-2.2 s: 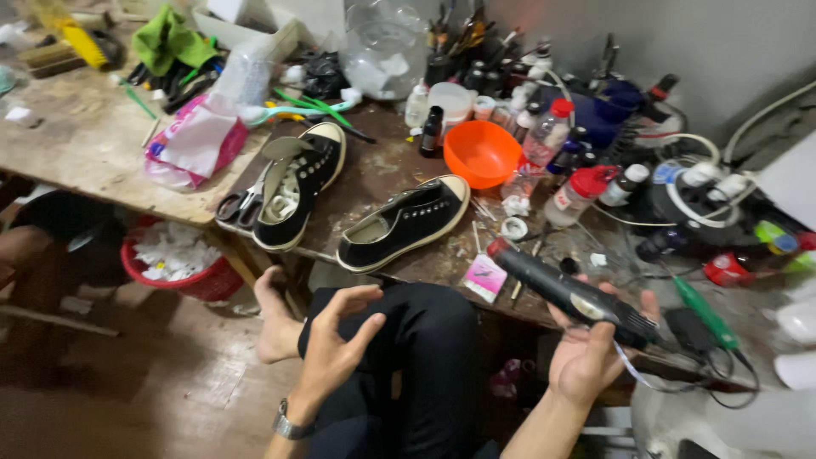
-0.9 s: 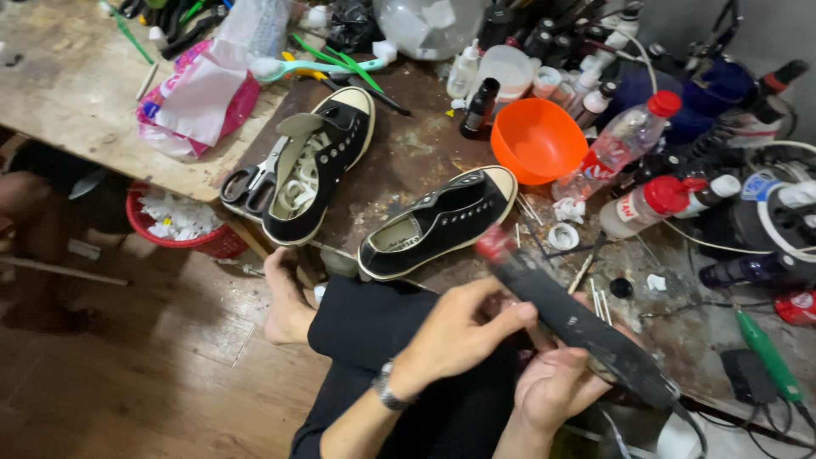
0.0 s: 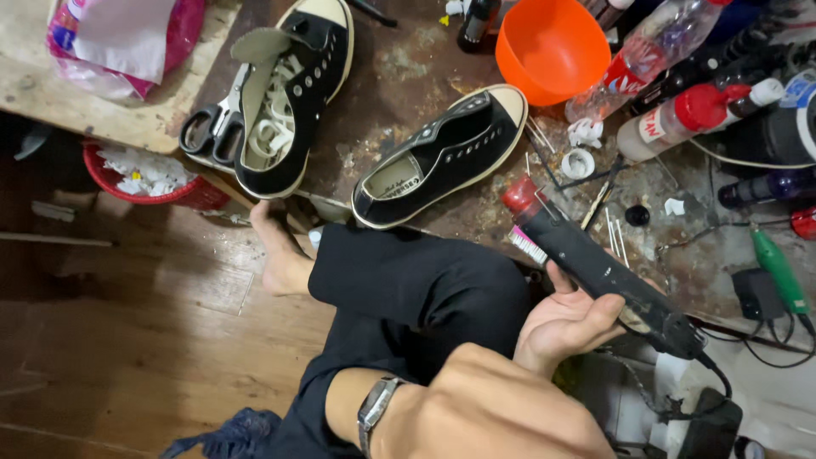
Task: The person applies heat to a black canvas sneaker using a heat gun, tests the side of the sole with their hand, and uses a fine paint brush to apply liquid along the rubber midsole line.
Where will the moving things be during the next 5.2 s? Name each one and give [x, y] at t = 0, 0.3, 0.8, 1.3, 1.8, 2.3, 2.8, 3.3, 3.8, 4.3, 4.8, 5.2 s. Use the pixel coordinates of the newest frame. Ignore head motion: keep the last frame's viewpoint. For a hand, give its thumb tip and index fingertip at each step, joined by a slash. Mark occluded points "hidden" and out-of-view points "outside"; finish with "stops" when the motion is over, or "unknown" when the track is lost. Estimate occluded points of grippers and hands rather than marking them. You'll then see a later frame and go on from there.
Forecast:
black heat gun with red nozzle: [602, 272] [602, 275] [603, 274] [598, 274] [599, 280] [608, 281] [651, 312] [657, 298] [651, 292] [646, 289] [622, 295] [618, 286]
left hand: outside [540, 429]/[573, 418] [572, 389]/[597, 342] [556, 344]/[594, 303] outside outside [436, 280]/[430, 279] [453, 279]/[447, 277] [446, 276]/[440, 274] [449, 277]/[444, 275] [438, 263]/[433, 263] [433, 252]/[431, 247]
right hand: [615, 301]/[645, 283] [618, 302]/[630, 282] [621, 302]/[628, 278] [615, 304]/[650, 286] [615, 308]/[646, 290] [629, 309]/[640, 282] [649, 328]/[689, 304] [630, 314]/[689, 300] [631, 308]/[683, 293] [633, 309]/[676, 276] [590, 316]/[651, 289] [586, 302]/[646, 281]

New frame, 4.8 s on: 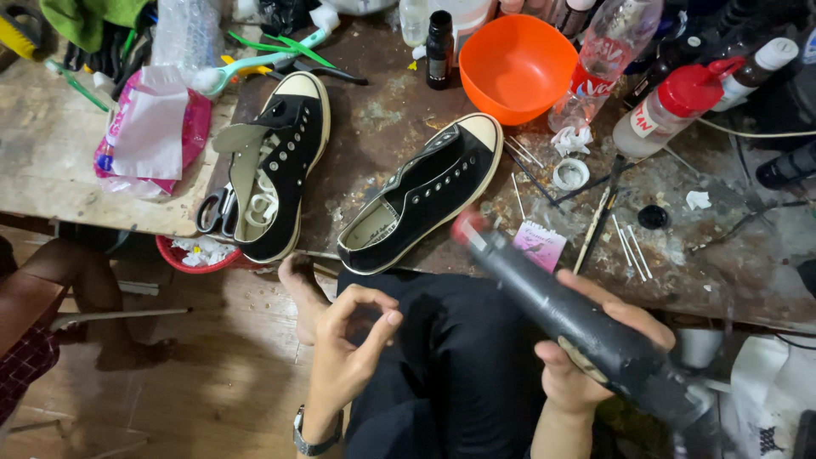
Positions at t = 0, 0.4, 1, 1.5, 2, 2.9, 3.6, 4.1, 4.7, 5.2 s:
black heat gun with red nozzle: [580, 325] [575, 315] [588, 319] [585, 308] [583, 305] [626, 319] [620, 299] [595, 301] [582, 307] [559, 331]
left hand: [397, 310]/[394, 310] [380, 302]/[378, 297] [391, 310]/[389, 310] [399, 313]/[398, 310] [402, 314]/[399, 309] [398, 236]/[401, 181] [409, 256]/[409, 185] [411, 249]/[402, 173] [406, 259]/[396, 179] [406, 215]/[397, 183]
right hand: [543, 352]/[616, 314] [539, 338]/[609, 306] [572, 348]/[624, 296] [550, 334]/[615, 297] [557, 340]/[616, 299] [617, 349]/[669, 305] [603, 324]/[654, 290] [586, 329]/[634, 277] [554, 335]/[607, 277] [549, 372]/[599, 314]

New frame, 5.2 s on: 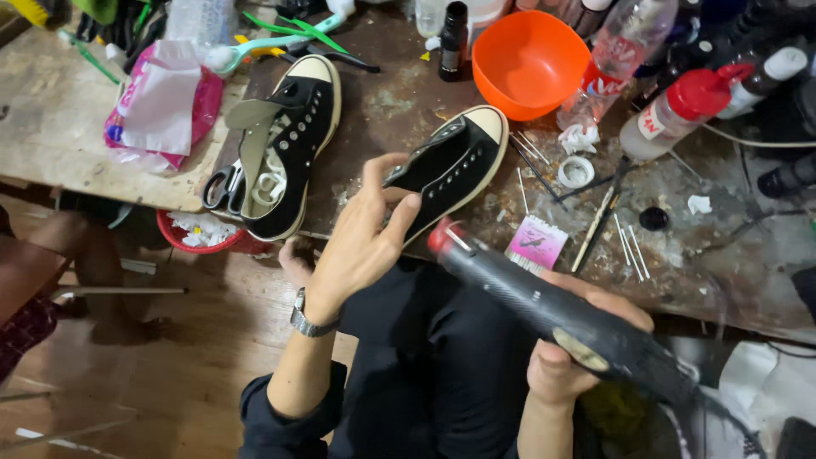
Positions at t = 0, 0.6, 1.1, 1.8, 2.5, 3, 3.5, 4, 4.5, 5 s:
black heat gun with red nozzle: [558, 316] [566, 321] [561, 304] [556, 290] [627, 231] [612, 227] [610, 185] [606, 179] [616, 187] [610, 214]
left hand: [415, 196]/[407, 165] [395, 186]/[419, 182] [394, 183]/[417, 176] [388, 179]/[409, 165] [416, 209]/[411, 165] [426, 225]/[413, 172] [424, 227]/[412, 173] [427, 228]/[414, 174] [415, 216]/[406, 165] [422, 218]/[403, 166]
right hand: [547, 354]/[599, 303] [587, 367]/[621, 309] [552, 319]/[596, 287] [547, 322]/[597, 282] [638, 238]/[676, 214] [603, 222]/[652, 199] [593, 172]/[652, 173] [604, 170]/[643, 174] [599, 172]/[653, 172] [602, 200]/[647, 196]

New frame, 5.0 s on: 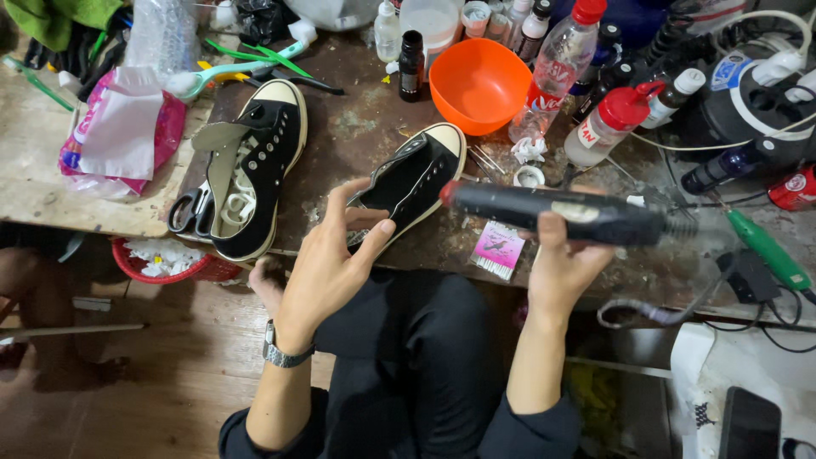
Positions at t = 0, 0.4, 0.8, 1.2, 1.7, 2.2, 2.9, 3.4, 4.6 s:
black heat gun with red nozzle: [556, 214] [557, 237] [524, 316] [460, 352] [409, 371] [408, 361] [453, 360] [468, 331] [440, 356]
left hand: [391, 227]/[370, 181] [396, 225]/[388, 177] [329, 221]/[335, 200] [258, 297]/[276, 274] [198, 333]/[242, 263] [220, 310]/[257, 248] [227, 320]/[260, 264] [202, 345]/[246, 278] [219, 318]/[257, 259]
right hand: [547, 202]/[585, 197] [540, 231]/[588, 216] [506, 325]/[544, 295] [442, 376]/[495, 337] [417, 414]/[455, 355] [404, 392]/[452, 353] [468, 392]/[493, 334] [521, 350]/[498, 289] [428, 375]/[480, 333]

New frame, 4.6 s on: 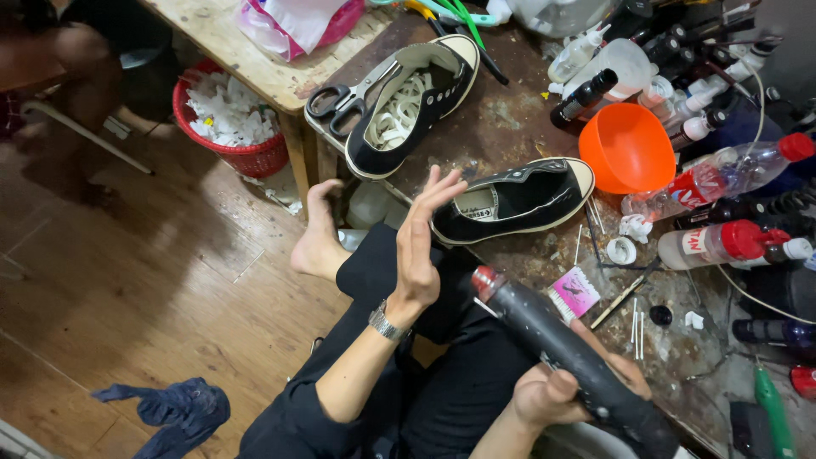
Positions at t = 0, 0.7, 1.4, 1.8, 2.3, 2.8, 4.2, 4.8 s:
black heat gun with red nozzle: [571, 361] [572, 349] [572, 352] [581, 355] [592, 363] [589, 363] [594, 354] [584, 343]
black canvas sneaker: [513, 201] [513, 201] [513, 199] [517, 201] [523, 204] [525, 203] [525, 198] [541, 197]
left hand: [418, 221]/[463, 188] [403, 222]/[431, 191] [450, 252]/[430, 194] [480, 251]/[441, 200] [493, 260]/[450, 210] [495, 258]/[451, 209] [473, 242]/[442, 191] [461, 199]/[478, 164]
right hand: [570, 373]/[611, 360] [559, 356]/[601, 349] [561, 361]/[607, 356] [565, 360]/[610, 355] [586, 372]/[622, 371] [584, 366]/[619, 364] [584, 355]/[625, 363] [559, 346]/[610, 343]

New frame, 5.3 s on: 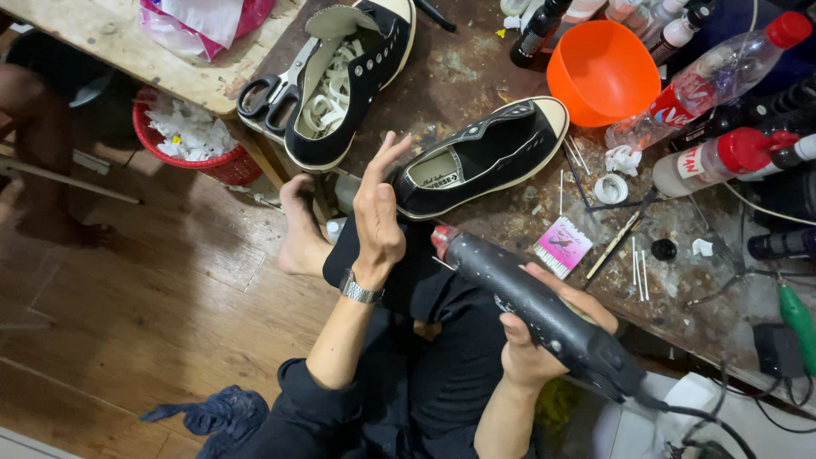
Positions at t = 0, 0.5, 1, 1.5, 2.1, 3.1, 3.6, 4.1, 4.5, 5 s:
black heat gun with red nozzle: [538, 310] [537, 306] [552, 296] [550, 304] [543, 310] [557, 302] [569, 292] [568, 277] [551, 282] [542, 295]
left hand: [381, 185]/[405, 144] [376, 185]/[401, 145] [371, 186]/[397, 146] [379, 186]/[405, 149] [380, 186]/[404, 151] [365, 185]/[392, 152] [350, 212]/[397, 169] [340, 207]/[394, 165] [339, 203]/[387, 159] [347, 193]/[392, 157]
right hand: [511, 321]/[572, 294] [508, 312]/[569, 296] [527, 298]/[586, 293] [530, 319]/[582, 298] [523, 328]/[577, 299] [535, 305]/[592, 299] [610, 309]/[615, 280] [634, 306]/[607, 258] [557, 299]/[604, 290] [544, 306]/[589, 300]

